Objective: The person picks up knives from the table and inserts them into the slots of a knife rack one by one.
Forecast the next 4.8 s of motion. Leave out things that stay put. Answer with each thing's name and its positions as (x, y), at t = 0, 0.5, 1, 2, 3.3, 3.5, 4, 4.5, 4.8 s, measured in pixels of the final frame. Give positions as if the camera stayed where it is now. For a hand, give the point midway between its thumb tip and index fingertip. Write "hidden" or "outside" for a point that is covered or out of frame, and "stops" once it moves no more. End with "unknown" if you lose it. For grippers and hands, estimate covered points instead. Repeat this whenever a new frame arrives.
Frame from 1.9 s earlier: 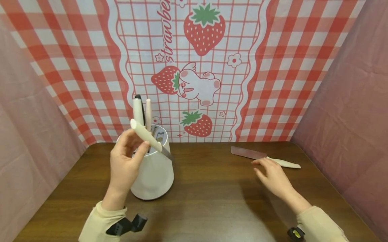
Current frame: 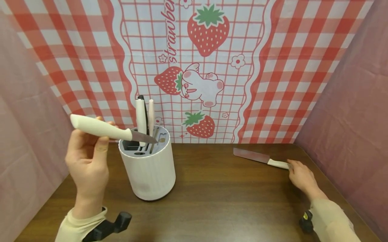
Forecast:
small knife with cream handle: (116, 132) (113, 133) (114, 133) (124, 135) (139, 138) (141, 137) (143, 136) stops
broad-bladed knife with cream handle: (269, 160) (269, 160) (268, 162) (268, 164) (268, 162) (268, 160) (268, 157) (267, 153) (266, 151)
left hand: (109, 128) (105, 128) (108, 128) (123, 130) (141, 136) (143, 134) (146, 133) stops
right hand: (290, 164) (290, 167) (293, 170) (295, 174) (294, 169) (294, 167) (295, 161) (293, 153) (291, 150)

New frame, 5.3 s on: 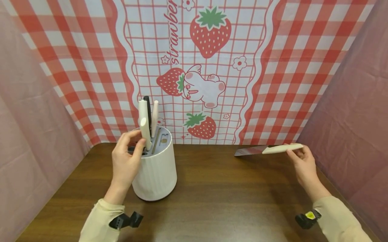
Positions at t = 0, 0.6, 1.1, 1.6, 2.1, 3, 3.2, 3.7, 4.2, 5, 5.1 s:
small knife with cream handle: (147, 135) (152, 129) stops
broad-bladed knife with cream handle: (267, 150) (266, 148) (266, 147) (265, 147) (266, 148) (255, 157) (251, 157) (239, 161) (227, 163) (211, 166) (210, 167)
left hand: (148, 135) (146, 137) (153, 140) (160, 143) (168, 144) (176, 147) (180, 148) (192, 152) (203, 154) (214, 157) (214, 157)
right hand: (291, 147) (290, 141) (287, 137) (284, 134) (280, 131) (263, 133) (260, 133) (246, 137) (234, 139) (218, 143) (217, 144)

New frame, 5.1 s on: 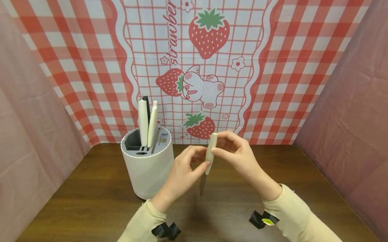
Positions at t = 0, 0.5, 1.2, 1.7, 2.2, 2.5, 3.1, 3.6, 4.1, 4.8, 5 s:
broad-bladed knife with cream handle: (209, 165) (205, 166) (202, 169) (191, 165) (174, 155) (164, 149) (152, 141) (140, 140) (134, 141) (136, 142) (137, 142)
left hand: (213, 156) (212, 156) (208, 159) (193, 155) (174, 152) (164, 147) (148, 141) (135, 141) (131, 143) (134, 144) (135, 145)
right hand: (215, 144) (211, 145) (210, 146) (214, 147) (217, 152) (216, 154) (207, 153) (192, 155) (178, 157) stops

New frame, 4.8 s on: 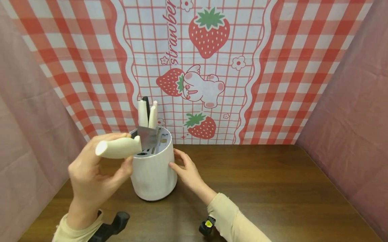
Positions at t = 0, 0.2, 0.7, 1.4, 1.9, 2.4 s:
broad-bladed knife with cream handle: (135, 143) (136, 143) (144, 144) (150, 141) (153, 136) hidden
left hand: (133, 145) (134, 146) (142, 143) (153, 140) (156, 135) unknown

